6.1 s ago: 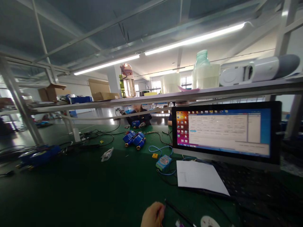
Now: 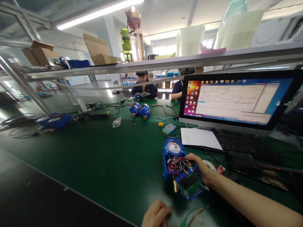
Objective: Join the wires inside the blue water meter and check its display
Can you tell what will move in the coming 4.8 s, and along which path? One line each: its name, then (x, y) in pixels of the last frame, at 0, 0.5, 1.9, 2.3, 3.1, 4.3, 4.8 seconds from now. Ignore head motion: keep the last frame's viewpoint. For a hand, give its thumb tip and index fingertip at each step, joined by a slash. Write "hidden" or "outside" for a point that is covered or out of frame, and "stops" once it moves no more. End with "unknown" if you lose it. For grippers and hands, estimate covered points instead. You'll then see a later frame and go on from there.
blue display module: hidden (184, 186) (174, 156) (182, 158) (175, 150) (179, 153) (179, 153)
left hand: (162, 214)/(169, 214) (172, 199)/(159, 166) (168, 168)/(160, 160) (161, 159)/(162, 164) (166, 160)/(168, 164) stops

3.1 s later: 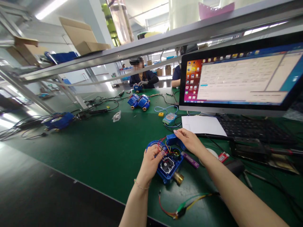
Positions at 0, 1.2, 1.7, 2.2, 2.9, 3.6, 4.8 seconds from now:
blue display module: (175, 141) (178, 143) (178, 143) (178, 143) (178, 143) (178, 143) (173, 191)
left hand: (164, 151)/(167, 156) (162, 151)/(166, 157) (162, 152)/(166, 157) (161, 151)/(166, 152) (162, 155)/(167, 154) (167, 164)/(172, 164) (163, 168)/(166, 169)
right hand: (175, 131)/(176, 135) (165, 161)/(165, 163) unknown

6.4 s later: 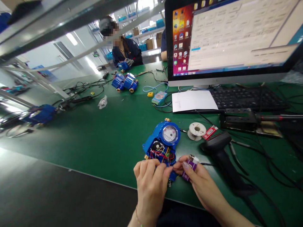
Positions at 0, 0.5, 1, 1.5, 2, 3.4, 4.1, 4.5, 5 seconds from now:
purple lighter: (189, 168) (186, 173) (185, 174) (185, 174) (191, 170) (185, 150) stops
left hand: (169, 167)/(167, 168) (167, 164)/(168, 165) (169, 164)/(171, 167) (168, 163)/(170, 167) (168, 164)/(169, 167) (167, 170)/(170, 178) (160, 153)/(161, 157) (164, 156)/(164, 159) (164, 157)/(165, 160)
right hand: (185, 161)/(180, 160) (178, 156)/(183, 179) (177, 160)/(184, 178) (176, 159)/(184, 178) (184, 152)/(188, 173) (171, 165)/(172, 170) (179, 162)/(180, 171) (171, 166)/(172, 168) (173, 162)/(179, 172)

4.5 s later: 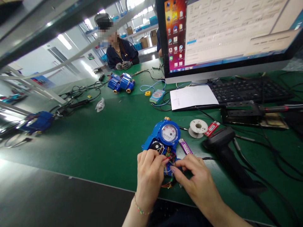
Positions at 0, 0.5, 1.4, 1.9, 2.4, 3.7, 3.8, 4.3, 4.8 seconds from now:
purple lighter: (186, 148) (186, 148) (192, 146) (192, 161) (182, 186) (182, 180) stops
blue display module: (169, 170) (169, 170) (169, 170) (179, 168) (178, 168) hidden hidden hidden hidden
left hand: (165, 157)/(166, 160) (166, 158)/(166, 162) (174, 162)/(177, 162) (172, 159)/(174, 162) (168, 155)/(171, 161) (166, 174)/(167, 173) (166, 174)/(167, 174) (163, 173)/(166, 175) (163, 174)/(167, 178)
right hand: (173, 167)/(174, 170) (175, 163)/(182, 173) (192, 150)/(192, 150) (180, 161)/(183, 169) (185, 179)/(173, 175) (174, 163)/(179, 184) (173, 163)/(179, 183) (173, 164)/(178, 184) (173, 162)/(178, 187)

